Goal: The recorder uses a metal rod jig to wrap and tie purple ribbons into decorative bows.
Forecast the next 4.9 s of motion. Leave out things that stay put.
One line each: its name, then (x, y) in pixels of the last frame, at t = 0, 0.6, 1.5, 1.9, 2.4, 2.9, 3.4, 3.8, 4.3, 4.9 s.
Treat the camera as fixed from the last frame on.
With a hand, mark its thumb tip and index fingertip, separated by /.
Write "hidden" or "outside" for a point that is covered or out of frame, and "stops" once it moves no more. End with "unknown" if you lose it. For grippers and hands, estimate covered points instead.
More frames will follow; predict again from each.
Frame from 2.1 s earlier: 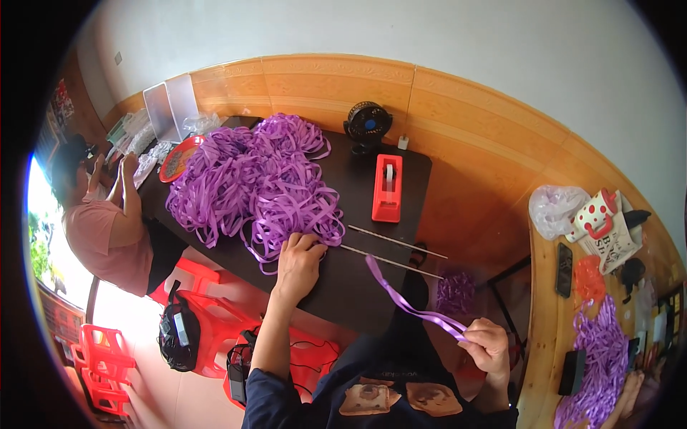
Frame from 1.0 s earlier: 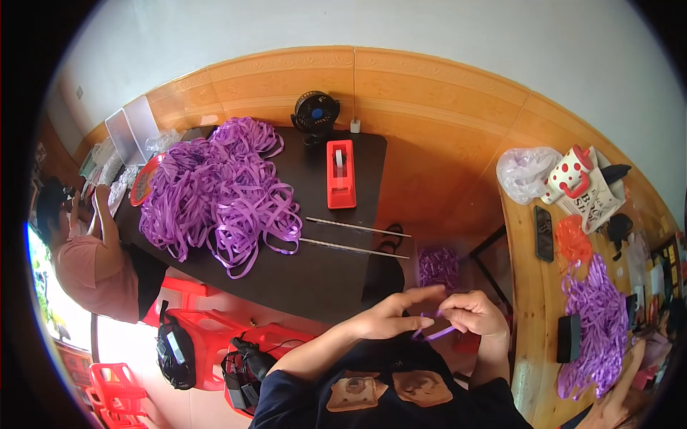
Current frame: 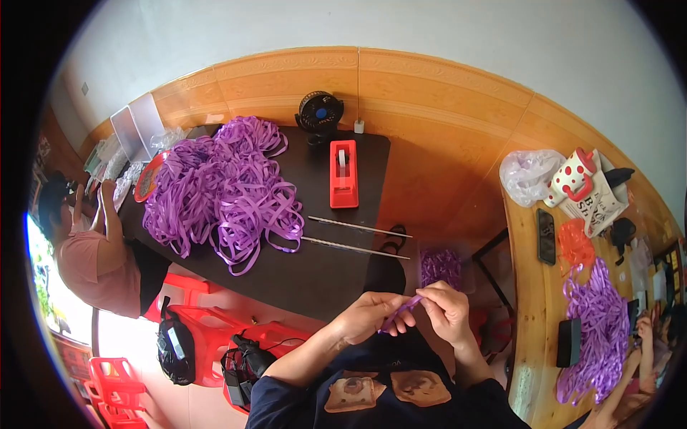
purple ribbon strip: (408, 306) (409, 293) (394, 240) (393, 256) (388, 281) stops
left hand: (398, 299)/(415, 306) (404, 299)/(409, 302) (389, 256)/(392, 251) (390, 274)/(399, 275) (383, 322)/(389, 321) (373, 327)/(379, 329) (378, 342)/(380, 339) (374, 351)/(376, 347) stops
right hand: (423, 300)/(420, 293) (426, 287)/(424, 279) (400, 226)/(399, 222) (383, 262)/(385, 261) (381, 320)/(380, 318) (377, 347)/(378, 345) (374, 347)/(374, 344) (381, 326)/(383, 325) (374, 348)/(376, 345) (375, 347)/(378, 346)

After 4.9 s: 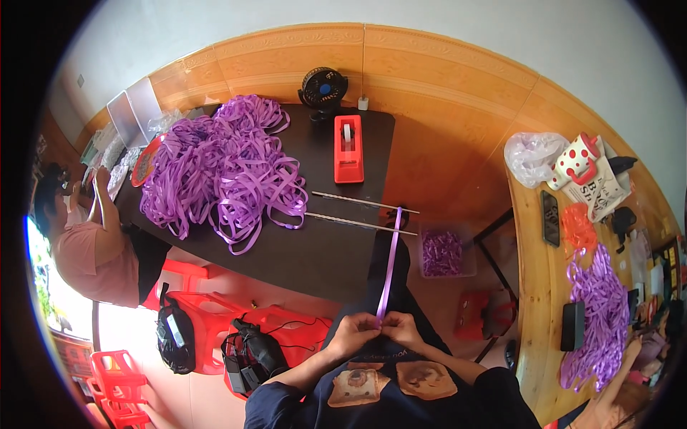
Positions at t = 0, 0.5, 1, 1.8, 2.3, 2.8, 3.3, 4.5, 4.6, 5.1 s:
purple ribbon strip: (391, 265) (389, 265) (390, 267) (417, 259) (430, 284) (432, 292) (427, 307) (424, 302) (423, 303) (432, 297)
left hand: (380, 332)/(380, 325) (366, 320)/(369, 308) (376, 332)/(379, 325) (409, 254)/(410, 254) (431, 270)/(432, 270) (421, 297)/(421, 296) (423, 303)/(428, 306) (421, 297)/(430, 295) (424, 299)/(431, 303) (420, 304)/(427, 306)
right hand: (379, 329)/(382, 327) (378, 330)/(383, 329) (380, 331)/(381, 329) (426, 309)/(428, 308) (434, 306)/(440, 288) (442, 294)/(441, 293) (436, 306)/(435, 300) (437, 292)/(438, 290) (436, 294)/(436, 291) (441, 294)/(441, 286)

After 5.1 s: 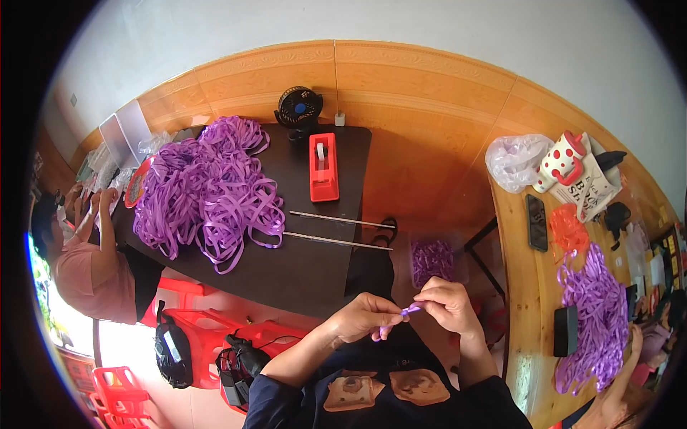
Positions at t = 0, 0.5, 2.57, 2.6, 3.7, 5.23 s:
purple ribbon strip: (410, 310) (409, 297) (385, 279) (385, 278) (386, 272) (401, 312)
left hand: (397, 318)/(405, 319) (397, 317)/(408, 310) (386, 282)/(367, 204) (386, 282)/(367, 205) (389, 271)/(372, 205) (395, 297)/(406, 296)
right hand: (420, 307)/(418, 299) (416, 284)/(413, 282) (396, 339)/(389, 325) (396, 339)/(389, 325) (397, 326)/(396, 318) (416, 299)/(410, 290)

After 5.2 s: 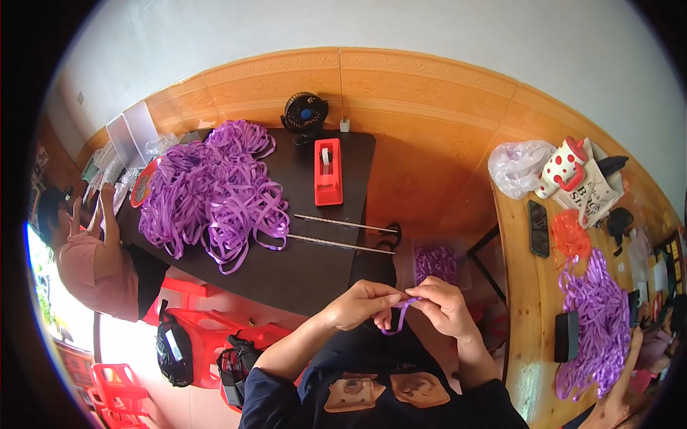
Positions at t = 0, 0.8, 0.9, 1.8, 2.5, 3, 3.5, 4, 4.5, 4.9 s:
purple ribbon strip: (401, 315) (398, 315) (398, 313) (367, 280) (369, 283) (369, 282) (370, 281) (382, 306) (390, 317) (385, 317)
left hand: (396, 300)/(407, 300) (382, 307)/(388, 301) (381, 304)/(386, 299) (230, 252)/(232, 249) (233, 252)/(236, 250) (233, 251)/(237, 251) (236, 257)/(232, 247) (258, 262)/(261, 253) (377, 304)/(381, 298) (381, 308)/(385, 302)
right hand: (416, 302)/(411, 294) (433, 297)/(434, 296) (437, 293)/(438, 291) (541, 285)/(540, 280) (542, 286)/(540, 281) (540, 285)/(538, 281) (539, 285)/(536, 283) (537, 282)/(534, 278) (397, 308)/(397, 304) (397, 306)/(395, 301)

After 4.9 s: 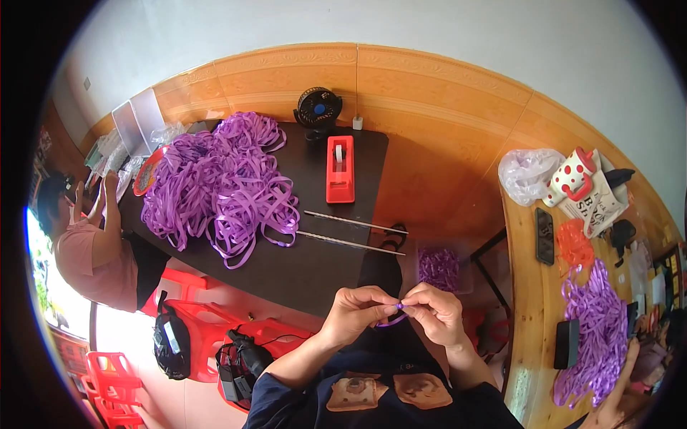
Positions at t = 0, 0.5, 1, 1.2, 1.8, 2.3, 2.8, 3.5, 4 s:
purple ribbon strip: (395, 319) (394, 320) (400, 315) (396, 321) (398, 318) (400, 242) (392, 248) (382, 286) (379, 291)
left hand: (392, 309)/(395, 304) (392, 313)/(397, 311) (391, 320)/(395, 318) (396, 317)/(399, 313) (408, 309)/(410, 311) (398, 263)/(401, 259) (388, 261)/(391, 257) (376, 332)/(378, 332) (372, 332)/(370, 332)
right hand: (407, 307)/(406, 303) (405, 311)/(406, 306) (403, 321)/(405, 318) (407, 322)/(408, 312) (423, 280)/(419, 275) (410, 225)/(408, 223) (385, 240)/(386, 236) (370, 330)/(371, 328) (361, 357)/(359, 349)

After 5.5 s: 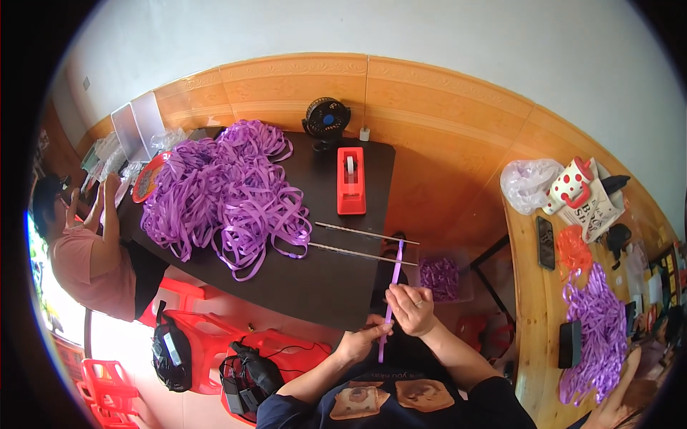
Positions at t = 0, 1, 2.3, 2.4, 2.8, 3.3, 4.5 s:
purple ribbon strip: (394, 284) (403, 238) (397, 268) (396, 267) (395, 275) (396, 274) (401, 241)
left hand: (387, 326)/(388, 327) (397, 273)/(401, 264) (387, 307)/(393, 307) (384, 310)/(391, 308) (386, 321)/(389, 322) (389, 324)/(384, 325) (398, 267)/(398, 257)
right hand: (394, 304)/(391, 293) (402, 223)/(398, 228) (400, 300)/(397, 294) (398, 300)/(396, 295) (395, 298)/(393, 293) (392, 306)/(389, 302) (400, 224)/(403, 226)

